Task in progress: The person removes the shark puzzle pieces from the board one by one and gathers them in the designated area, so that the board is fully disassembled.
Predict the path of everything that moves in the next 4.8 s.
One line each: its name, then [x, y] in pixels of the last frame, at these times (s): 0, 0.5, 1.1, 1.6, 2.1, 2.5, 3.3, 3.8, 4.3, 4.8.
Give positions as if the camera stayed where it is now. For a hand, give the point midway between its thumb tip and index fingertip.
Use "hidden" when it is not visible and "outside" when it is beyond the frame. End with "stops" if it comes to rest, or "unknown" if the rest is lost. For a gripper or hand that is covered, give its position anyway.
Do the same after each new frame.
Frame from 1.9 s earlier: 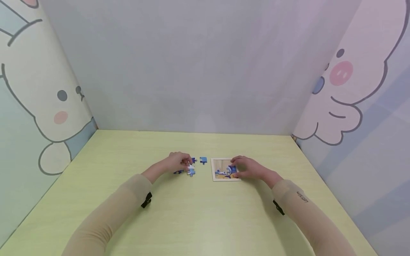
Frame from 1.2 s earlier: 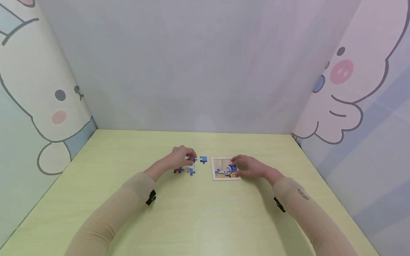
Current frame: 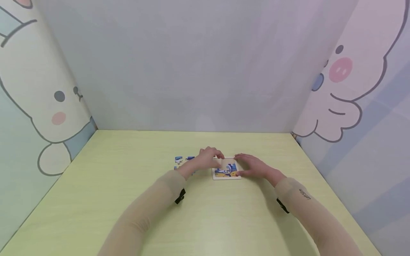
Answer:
blue puzzle edge piece: [232, 167] [232, 167] [232, 167] [232, 168] [232, 167] [232, 166] [226, 160] [217, 162] [208, 168] [204, 170]
left hand: [223, 164] [229, 168] [230, 170] [230, 170] [231, 167] [233, 166] [225, 160] [214, 163] [205, 169] [202, 171]

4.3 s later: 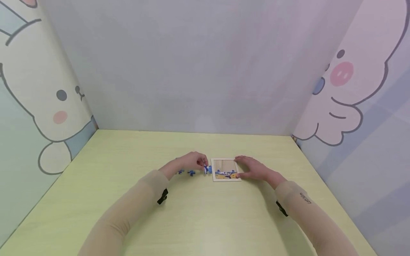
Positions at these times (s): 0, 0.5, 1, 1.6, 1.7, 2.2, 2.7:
left hand: [206, 170] [203, 172] [211, 172] [219, 177] stops

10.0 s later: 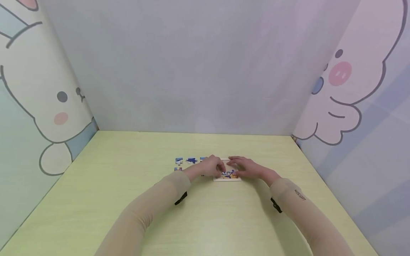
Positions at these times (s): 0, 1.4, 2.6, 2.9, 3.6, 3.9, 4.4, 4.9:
blue, white and red puzzle piece: [227, 175] [220, 171] [195, 183] stops
left hand: [224, 176] [218, 170] [192, 182] [190, 183] [192, 180] [198, 178] [210, 170] [226, 168]
right hand: [231, 170] [231, 171] [231, 171] [231, 171] [233, 172] [234, 171] [238, 171] [239, 172]

